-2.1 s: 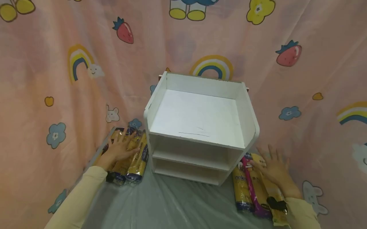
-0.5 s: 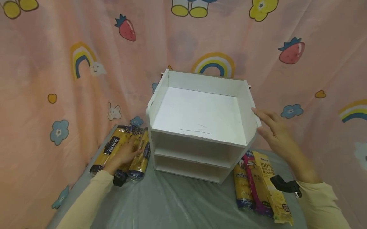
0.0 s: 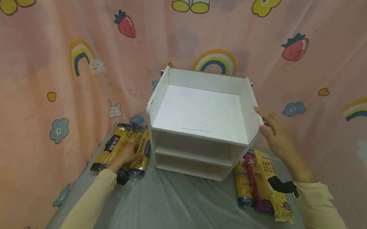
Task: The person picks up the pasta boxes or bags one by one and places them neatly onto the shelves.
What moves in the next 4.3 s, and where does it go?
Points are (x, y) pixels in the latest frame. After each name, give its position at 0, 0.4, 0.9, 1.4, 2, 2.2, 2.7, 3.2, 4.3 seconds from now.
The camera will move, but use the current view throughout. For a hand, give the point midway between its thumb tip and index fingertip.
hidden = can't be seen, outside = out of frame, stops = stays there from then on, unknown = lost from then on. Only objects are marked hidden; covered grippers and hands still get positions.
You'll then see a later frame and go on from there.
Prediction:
yellow spaghetti pack with navy label: (142, 155) (142, 155) (142, 155) (143, 156) (143, 155) (142, 155) (142, 154) (139, 150) (129, 121)
left hand: (148, 147) (148, 148) (149, 148) (151, 151) (152, 152) (151, 152) (150, 151) (147, 146) (136, 118)

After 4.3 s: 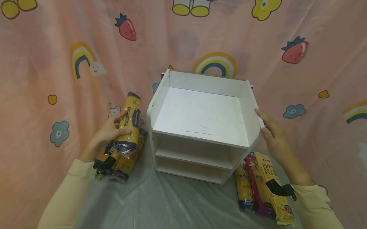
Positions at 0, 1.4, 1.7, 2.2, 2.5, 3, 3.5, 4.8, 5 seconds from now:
yellow spaghetti pack with navy label: (130, 123) (134, 90) (145, 87) (159, 90) (165, 93) (174, 101) (180, 108) (180, 111) (179, 112)
left hand: (136, 120) (139, 85) (149, 83) (163, 85) (168, 87) (177, 94) (184, 101) (186, 107) (187, 106)

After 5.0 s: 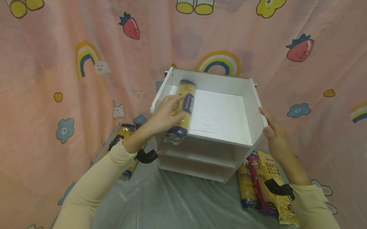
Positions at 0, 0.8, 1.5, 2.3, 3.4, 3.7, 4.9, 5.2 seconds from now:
yellow spaghetti pack with navy label: (182, 110) (181, 109) (181, 110) (181, 110) (179, 109) (177, 109) (174, 108) (173, 108)
left hand: (190, 105) (184, 124) (182, 128) (181, 127) (177, 127) (174, 127) (170, 126) (170, 127)

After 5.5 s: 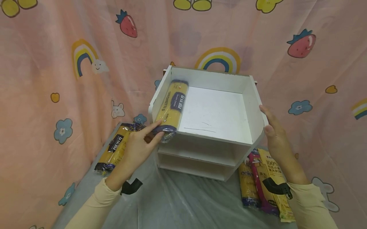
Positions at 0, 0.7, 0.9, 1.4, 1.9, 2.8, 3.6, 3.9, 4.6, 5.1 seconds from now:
left hand: (169, 127) (165, 126) (165, 124) (152, 121) (143, 123) (136, 144) (139, 150) (139, 151) (141, 153) (143, 154)

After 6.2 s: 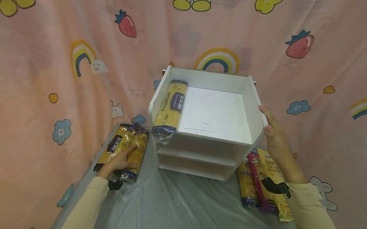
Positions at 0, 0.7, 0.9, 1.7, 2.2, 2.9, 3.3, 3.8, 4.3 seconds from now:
yellow spaghetti pack with ornate blue ends: (135, 154) (136, 154) (137, 154) (137, 144) (137, 133) (137, 123) (135, 115) (135, 106) (137, 97)
left hand: (144, 155) (144, 154) (144, 152) (144, 142) (144, 132) (141, 122) (139, 115) (139, 107) (140, 98)

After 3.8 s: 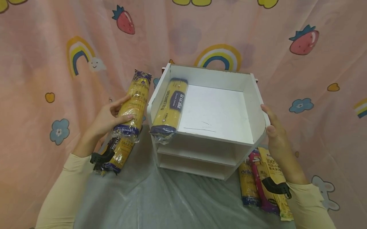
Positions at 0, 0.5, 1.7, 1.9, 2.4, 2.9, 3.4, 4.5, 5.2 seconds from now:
yellow spaghetti pack with ornate blue ends: (134, 106) (136, 96) (142, 78) (150, 76) (172, 76) (187, 85) (192, 94) (192, 106) (192, 109)
left hand: (138, 106) (139, 97) (144, 76) (150, 74) (174, 75) (191, 80) (197, 89) (198, 101) (199, 107)

